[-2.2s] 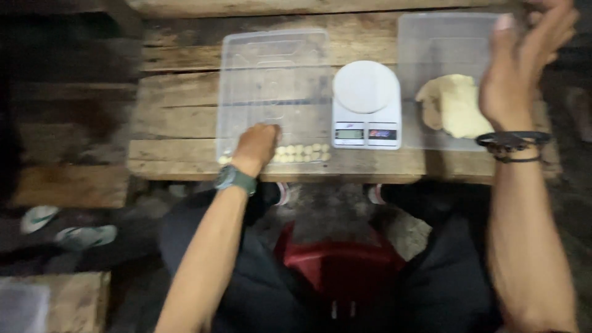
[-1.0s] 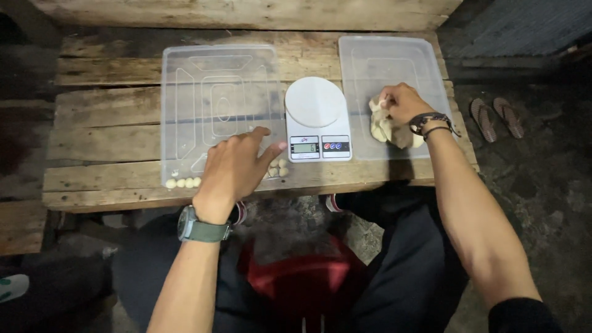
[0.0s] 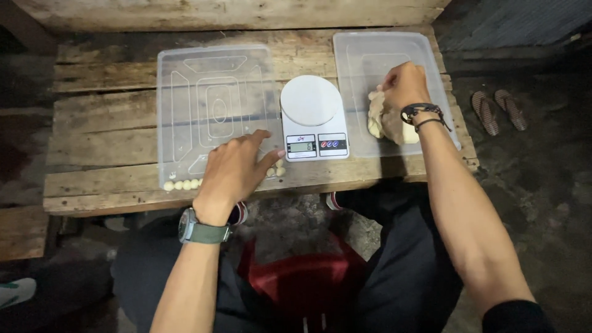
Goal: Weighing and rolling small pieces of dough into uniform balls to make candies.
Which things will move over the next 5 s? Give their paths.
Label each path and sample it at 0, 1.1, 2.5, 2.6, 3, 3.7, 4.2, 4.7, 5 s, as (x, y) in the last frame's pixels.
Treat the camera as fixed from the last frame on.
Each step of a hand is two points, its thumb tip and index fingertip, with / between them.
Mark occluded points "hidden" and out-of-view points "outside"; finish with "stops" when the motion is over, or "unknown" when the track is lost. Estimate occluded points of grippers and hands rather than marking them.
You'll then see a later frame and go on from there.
small piece of pale dough: hidden (311, 104) hidden hidden (290, 107) (287, 122) (277, 116) (281, 123) (298, 119)
left hand: (278, 153)/(267, 137) (270, 156)/(262, 135) (269, 154)/(266, 136) (269, 154)/(266, 135) (275, 121)/(275, 113) (283, 119)/(283, 116) (279, 119)/(273, 106) (283, 120)/(280, 112) (300, 135)/(295, 108)
right hand: (388, 85)/(384, 85) (325, 96)/(319, 92) (319, 116)/(312, 105) (319, 113)/(311, 102) (290, 111)/(283, 102) (293, 121)/(291, 105) (285, 119)/(280, 116) (285, 127)/(281, 114) (304, 117)/(303, 116)

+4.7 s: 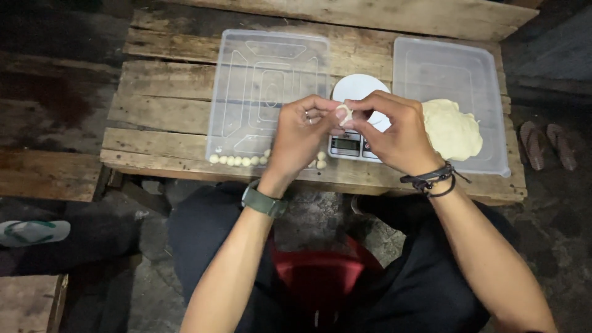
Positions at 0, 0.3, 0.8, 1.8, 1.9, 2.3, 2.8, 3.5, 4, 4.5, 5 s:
small piece of pale dough: (344, 114) (362, 113) (349, 114) (344, 119) (349, 118) (355, 121) (349, 121) (346, 117) (352, 119) (352, 126) (343, 120)
left hand: (346, 111)/(343, 103) (360, 129)/(360, 102) (356, 119)/(353, 106) (355, 129)/(340, 104) (355, 125)/(338, 106) (360, 127)/(354, 109) (353, 118)/(350, 107) (342, 115)/(347, 107) (355, 118)/(344, 91) (358, 131)/(354, 106) (346, 123)/(346, 111)
right hand: (348, 118)/(347, 105) (368, 112)/(367, 110) (356, 127)/(356, 113) (355, 114)/(349, 115) (369, 111)/(359, 107) (366, 120)/(363, 114) (373, 111)/(365, 110) (351, 117)/(351, 118) (364, 116)/(362, 109) (361, 120)/(357, 126) (352, 119)/(351, 109)

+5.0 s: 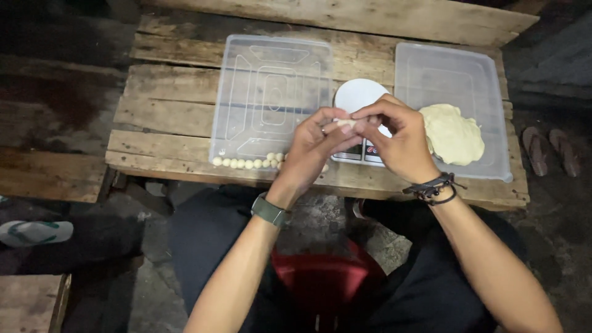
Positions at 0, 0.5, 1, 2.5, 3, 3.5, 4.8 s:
small piece of pale dough: (346, 124) (336, 121) (356, 126) (353, 127) (363, 125) (369, 116) (358, 134)
left hand: (349, 127)/(349, 115) (349, 128)/(342, 110) (356, 122)/(356, 108) (354, 134)/(353, 100) (367, 135)/(363, 108) (352, 122)/(364, 107) (363, 134)/(360, 132)
right hand: (355, 123)/(354, 113) (350, 121)/(344, 115) (358, 130)/(363, 126) (355, 126)/(354, 118) (390, 116)/(371, 114) (369, 119)/(373, 111) (359, 137)/(356, 134)

